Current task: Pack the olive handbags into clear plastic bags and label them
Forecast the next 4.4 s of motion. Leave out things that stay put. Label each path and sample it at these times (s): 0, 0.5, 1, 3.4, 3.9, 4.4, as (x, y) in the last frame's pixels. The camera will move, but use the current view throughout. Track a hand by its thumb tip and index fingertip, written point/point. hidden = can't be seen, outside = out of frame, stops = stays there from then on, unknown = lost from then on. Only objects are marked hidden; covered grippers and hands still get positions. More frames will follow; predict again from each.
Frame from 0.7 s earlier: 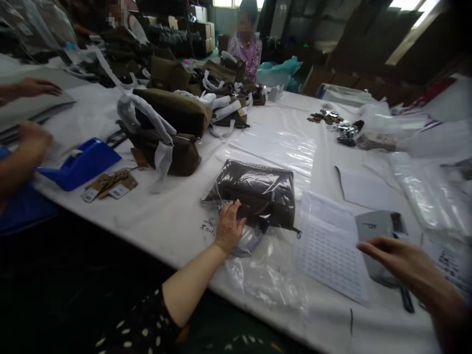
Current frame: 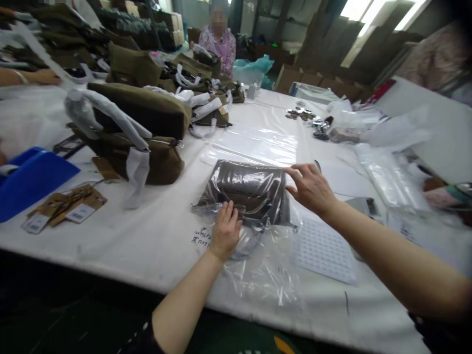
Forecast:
olive handbag in clear plastic bag: (247, 199) (254, 202) (246, 246) hidden (246, 241) (244, 234)
left hand: (239, 222)/(240, 209) (247, 321)/(250, 273) (196, 289)/(202, 295) unknown
right hand: (288, 188)/(282, 175) (291, 273)/(276, 267) (254, 293)/(254, 291) (414, 262)/(412, 275) (327, 244)/(335, 255) (222, 238)/(224, 229)

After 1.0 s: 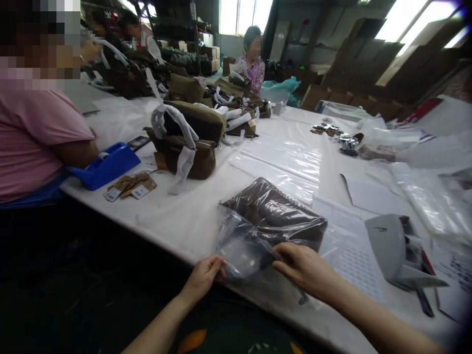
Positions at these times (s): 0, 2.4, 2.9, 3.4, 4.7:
olive handbag in clear plastic bag: (271, 224) hidden (266, 228) (271, 220) (294, 193)
right hand: (275, 262)/(275, 263) (454, 283)/(453, 297) (345, 232)/(353, 244) (247, 223)/(249, 216) (318, 207)/(321, 200)

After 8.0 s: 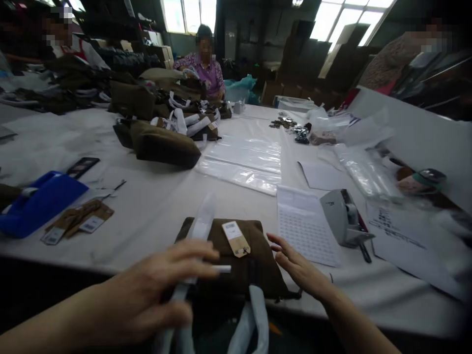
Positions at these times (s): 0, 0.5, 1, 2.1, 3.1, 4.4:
olive handbag with wrapped handles: (232, 261) (221, 264) (239, 243) (232, 221) (233, 238) (236, 212)
left hand: (192, 295)/(201, 259) (194, 255)/(184, 230) (216, 252)/(199, 220) (232, 225)/(240, 206) (236, 239)/(232, 215) (233, 167)/(231, 168)
right hand: (276, 252)/(268, 235) (241, 249)/(256, 220) (259, 247)/(277, 219) (238, 226)/(237, 205) (240, 227)/(234, 210) (253, 177)/(255, 177)

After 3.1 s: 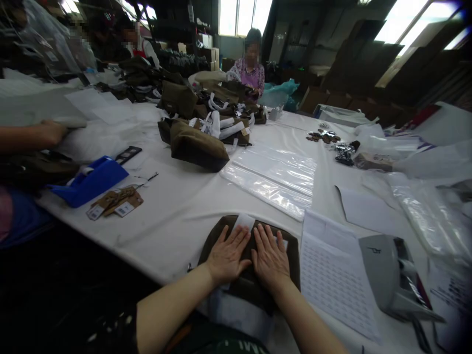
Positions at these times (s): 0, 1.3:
olive handbag with wrapped handles: (249, 261) (256, 230)
left hand: (254, 268)/(254, 238) (261, 179)/(259, 179)
right hand: (260, 253)/(258, 232) (282, 195)/(284, 195)

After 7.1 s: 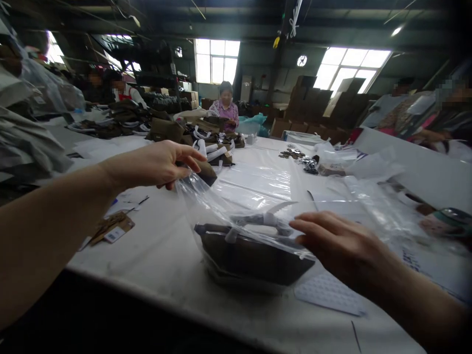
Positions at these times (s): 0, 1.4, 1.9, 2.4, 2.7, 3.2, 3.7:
olive handbag with wrapped handles: (252, 256) (242, 250) (250, 247) (256, 192) (246, 224) stops
clear plastic bag: (247, 236) (250, 227) (251, 219) (259, 187) (248, 244) (252, 230) (252, 230)
white sheet of sticker labels: (330, 290) (330, 290) (330, 290) (330, 290) (330, 290) (330, 290) (319, 251)
left hand: (194, 172)/(204, 160) (182, 150)/(182, 143) (184, 183)/(189, 186) (200, 168)/(200, 176) (205, 234)/(202, 244) (304, 235)/(305, 239) (306, 236)/(297, 233)

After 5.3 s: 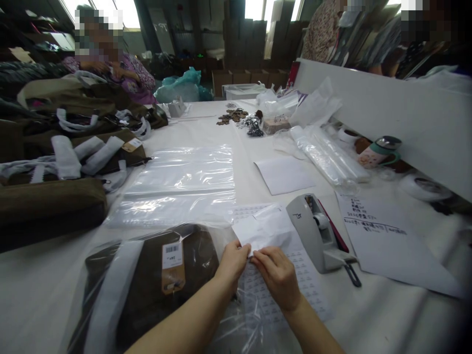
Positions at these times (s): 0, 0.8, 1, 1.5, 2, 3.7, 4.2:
olive handbag with wrapped handles: (147, 285) (147, 285) (147, 285) (147, 285) (147, 285) outside outside
clear plastic bag: (159, 295) (159, 295) (159, 295) (159, 295) (159, 295) outside (86, 302)
white sheet of sticker labels: (273, 246) (272, 251) (272, 252) (249, 313) stops
left hand: (254, 246)/(254, 244) (249, 245)/(250, 245) (248, 245)/(250, 246) (242, 257)/(236, 236) outside unknown
right hand: (257, 259)/(252, 255) (254, 257)/(254, 255) (254, 257)/(253, 259) (259, 260)/(260, 261) (19, 330)/(63, 314) unknown

